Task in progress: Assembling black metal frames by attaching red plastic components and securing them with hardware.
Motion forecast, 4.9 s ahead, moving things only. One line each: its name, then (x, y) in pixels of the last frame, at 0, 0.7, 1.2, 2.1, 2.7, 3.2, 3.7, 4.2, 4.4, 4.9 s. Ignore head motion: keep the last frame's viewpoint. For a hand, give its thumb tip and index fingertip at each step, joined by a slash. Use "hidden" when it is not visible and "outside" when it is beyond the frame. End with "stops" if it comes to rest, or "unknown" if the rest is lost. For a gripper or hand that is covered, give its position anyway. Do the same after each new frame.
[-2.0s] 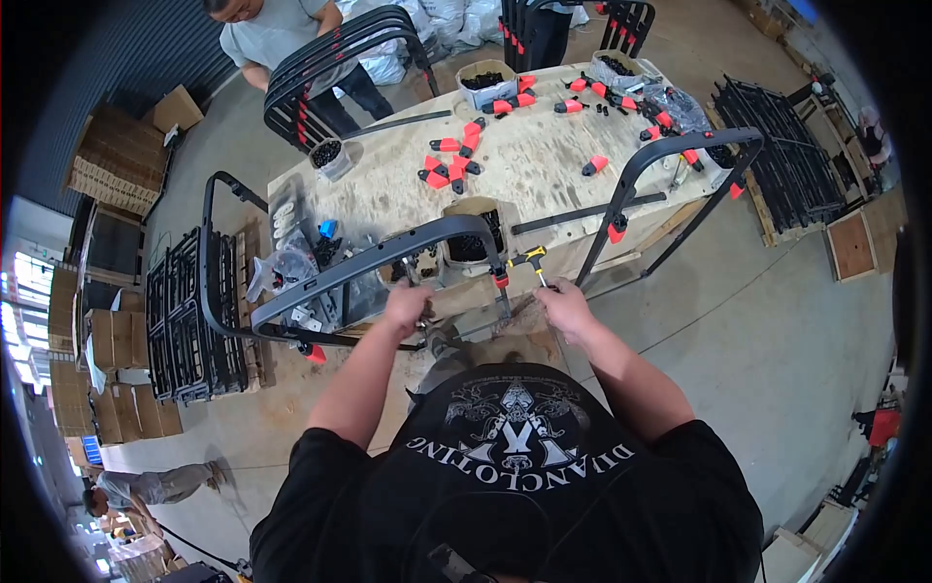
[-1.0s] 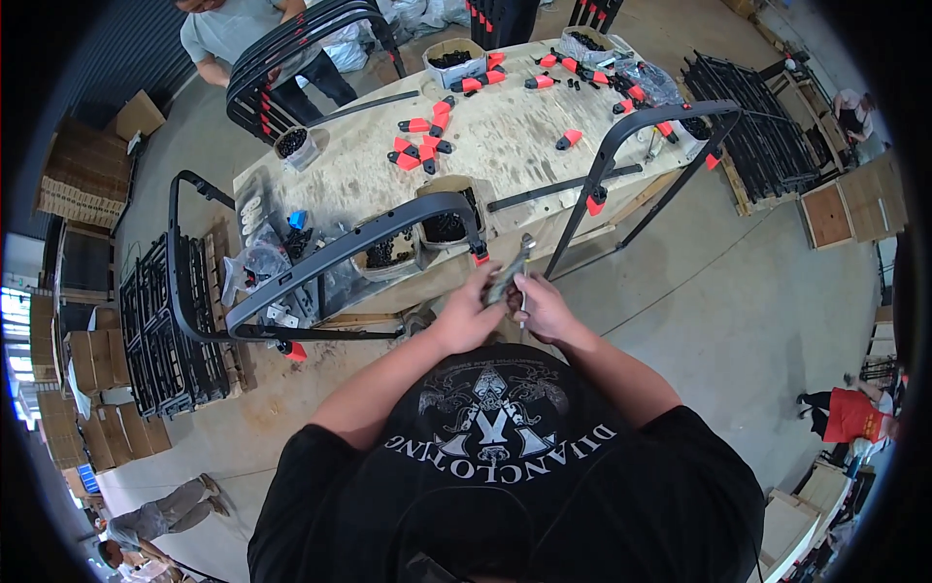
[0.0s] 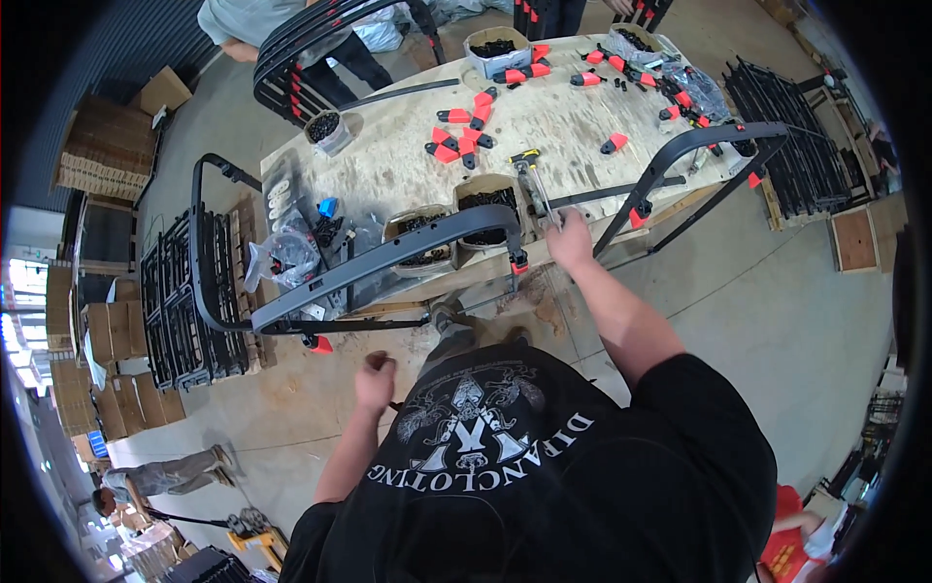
black metal frame with red fittings: (386, 255) (367, 260) (351, 266) (324, 279) (351, 273) (375, 263) (387, 255) (396, 244) stops
silver ratchet wrench: (542, 194) (536, 187) (536, 187) (536, 187) (536, 187) (536, 187) (536, 187) (532, 178) (535, 175) (568, 307)
yellow and black T-handle hex key: (527, 162) (529, 160) (529, 160) (529, 160) (529, 160) (529, 160) (529, 160) (527, 157) (524, 159) (553, 289)
left hand: (388, 360)/(382, 354) (324, 328)/(325, 333) (334, 350)/(330, 359) (332, 340)/(327, 350) (346, 337)/(335, 333) (340, 327)/(333, 320) (346, 337)/(340, 338) (382, 404)/(376, 403) (370, 401)/(365, 404) (473, 325)/(472, 309)
right hand: (550, 229)/(563, 213) (517, 267)/(531, 276) (522, 261)/(519, 270) (521, 270)/(533, 276) (520, 271)/(536, 277) (519, 270)/(535, 257) (508, 267)/(528, 255) (536, 203)/(552, 192) (539, 197)/(554, 191) (557, 322)/(568, 325)

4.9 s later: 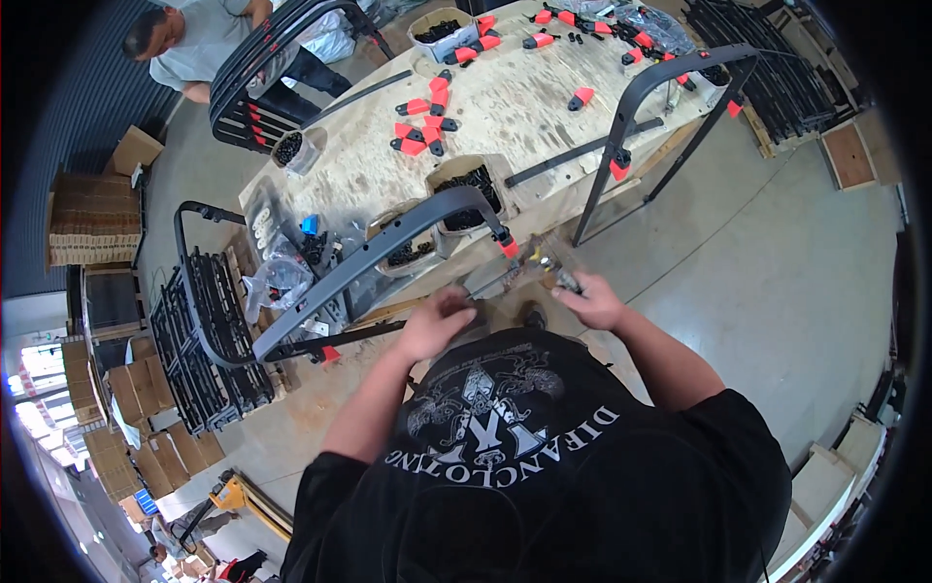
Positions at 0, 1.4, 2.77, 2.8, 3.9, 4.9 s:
silver ratchet wrench: (562, 275) (508, 278) (501, 287) (502, 287) (506, 274) (502, 273)
yellow and black T-handle hex key: (543, 261) (522, 285) (528, 223) (529, 223) (523, 215) (531, 213)
left hand: (469, 313)/(467, 297) (505, 274)/(513, 278) (516, 269)/(505, 257) (518, 269)/(508, 257) (522, 267)/(518, 254) (523, 274)/(518, 278)
right hand: (555, 293)/(567, 293) (521, 299)/(517, 294) (536, 204)/(527, 219) (536, 202)/(527, 218) (524, 202)/(524, 227) (521, 206)/(526, 231)

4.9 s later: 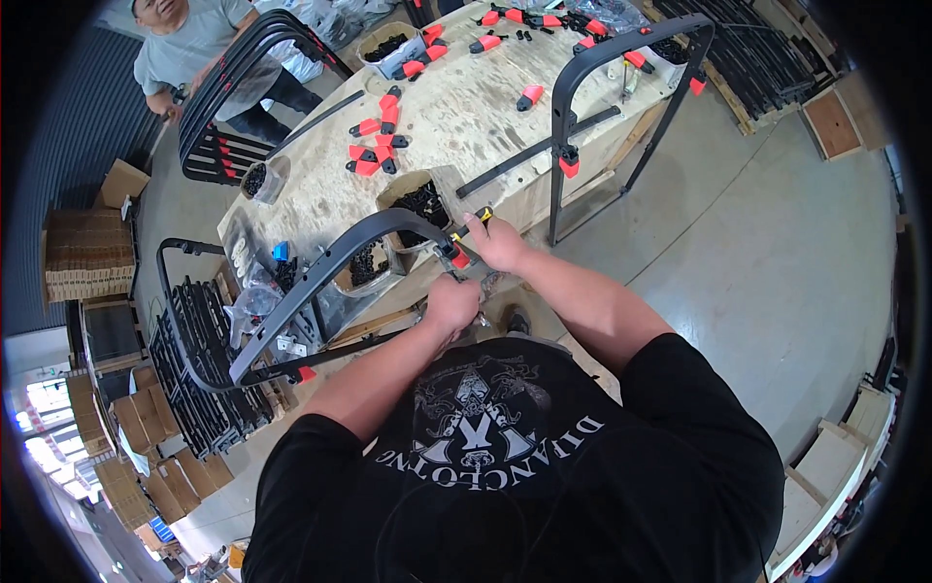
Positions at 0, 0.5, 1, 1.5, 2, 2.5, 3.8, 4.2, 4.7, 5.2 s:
silver ratchet wrench: (459, 284) (461, 273) (377, 335) (344, 340) (335, 338) (311, 280) (299, 287) stops
yellow and black T-handle hex key: (475, 223) (479, 220) (470, 222) (500, 208) (408, 337) (324, 262) stops
small red and black plastic latch: hidden hidden hidden hidden hidden hidden hidden hidden (250, 312) (215, 340)
left hand: (475, 284)/(472, 288) (477, 277)/(455, 272) (397, 324)/(393, 329) (362, 338)/(359, 340) (357, 347)/(352, 337) (341, 393)/(337, 381) (282, 307)/(278, 298) (280, 304)/(276, 303) (257, 309)/(254, 306) (207, 337)/(209, 323)
right hand: (466, 216)/(478, 239) (468, 215)/(483, 238) (476, 206)/(479, 222) (508, 191)/(503, 197) (388, 326)/(397, 326) (326, 289)/(331, 262) (311, 204)/(324, 194) (313, 210)/(327, 198) (308, 211)/(319, 201) (308, 208)/(320, 196)

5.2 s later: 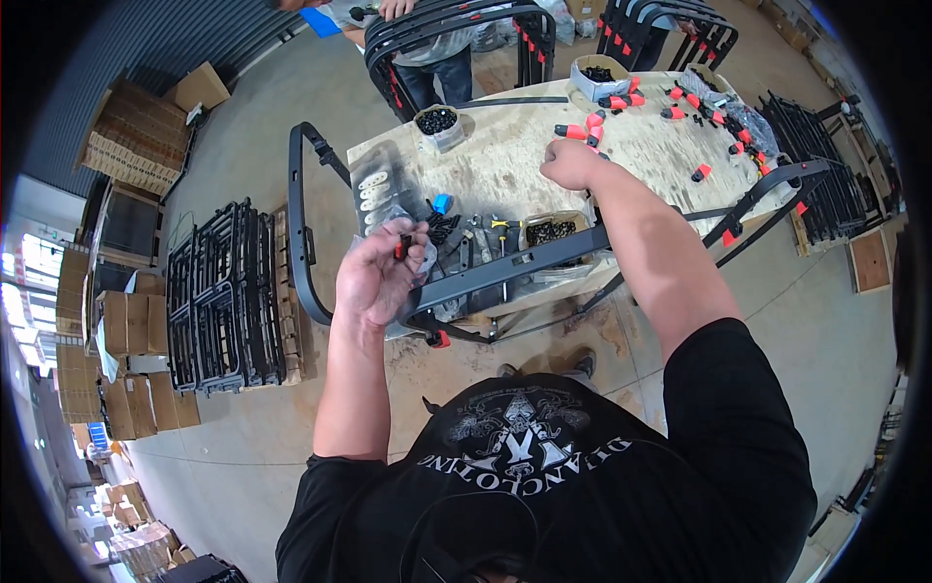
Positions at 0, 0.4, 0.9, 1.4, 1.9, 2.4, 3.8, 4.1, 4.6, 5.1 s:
black metal frame with red fittings: (521, 264) (521, 264) (521, 264) (521, 264) (521, 264) (521, 264) (569, 244) (576, 248) (539, 254) (539, 254)
small red and black plastic latch: (403, 246) (431, 260) (479, 264) (504, 240) (512, 250) (517, 255) hidden hidden (512, 259) (517, 259)
left hand: (394, 238)/(405, 223) (447, 263)/(455, 239) (492, 272)/(498, 256) (512, 256)/(513, 230) (516, 265)/(508, 251) (519, 267)/(511, 259) (585, 267)/(565, 243) (591, 267)/(562, 244) (512, 217)/(505, 211) (515, 258)/(504, 258)
right hand: (546, 170)/(551, 166) (546, 169)/(550, 164) (545, 171)/(549, 168) (544, 171)/(549, 167) (543, 169)/(546, 164) (542, 168)/(546, 165) (531, 178)/(533, 172) (523, 183)/(526, 178) stops

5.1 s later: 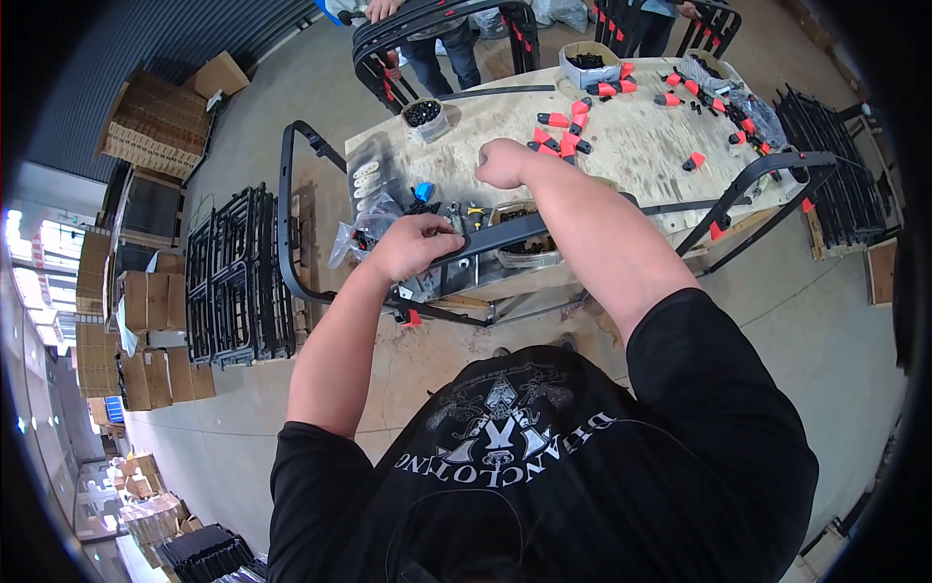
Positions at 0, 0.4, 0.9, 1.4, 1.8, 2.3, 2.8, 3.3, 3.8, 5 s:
black metal frame with red fittings: (484, 240) (484, 240) (481, 245) (503, 302) (586, 294) (820, 256) (832, 232) (847, 236) (836, 204) (782, 210)
left hand: (456, 243)/(452, 244) (441, 243)/(441, 232) (379, 264)/(378, 275) (395, 277)/(395, 281) (432, 262)/(430, 277) (764, 271)/(753, 259) (783, 252)/(778, 246) (798, 251)/(793, 246) (783, 216)/(777, 211) (443, 374)/(445, 377)
right hand: (480, 175)/(485, 169) (476, 177)/(481, 171) (485, 189)/(494, 182) (574, 220)/(581, 217) (708, 285)/(696, 292) (859, 250)/(844, 251) (783, 383)/(777, 390) (751, 383)/(746, 388) (722, 446)/(716, 453) (704, 328)/(701, 318)

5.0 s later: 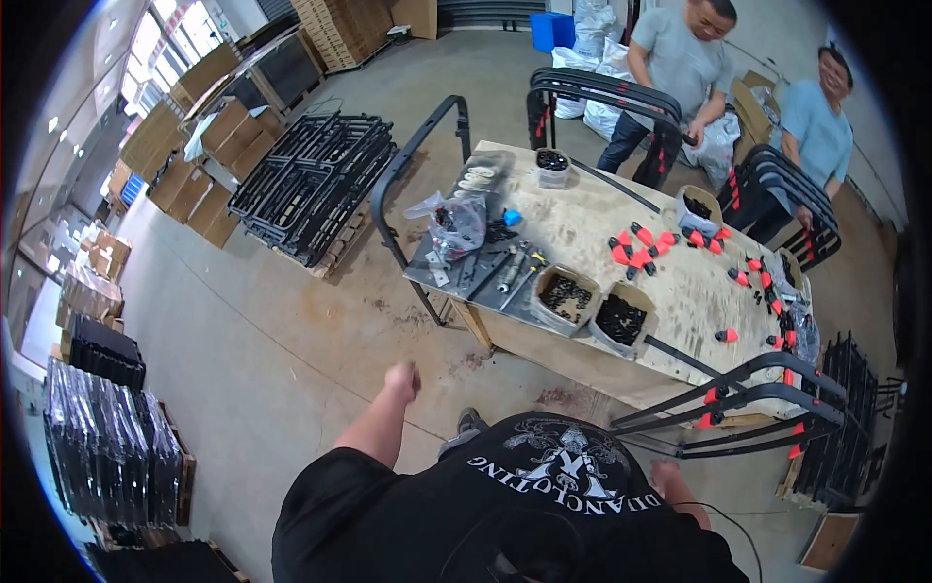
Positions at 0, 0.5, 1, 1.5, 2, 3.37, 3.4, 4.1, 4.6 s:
black metal frame: (408, 150) (397, 144) (326, 197) (409, 302) (444, 345) (537, 273) (537, 271) (535, 279) (536, 287)
left hand: (409, 362)/(409, 365) (386, 196)/(380, 199) (352, 276)/(349, 277) (551, 378)/(545, 362) (344, 397)/(326, 383) (425, 242)/(421, 237) (425, 243)/(422, 238) (439, 247)/(430, 242) (432, 242)/(421, 243)
right hand: (637, 473)/(640, 464) (569, 438)/(576, 439) (598, 471)/(603, 475) (502, 379)/(514, 353) (555, 368)/(570, 357) (630, 310)/(640, 306) (631, 312)/(641, 307) (601, 312)/(605, 310) (587, 330)/(591, 331)

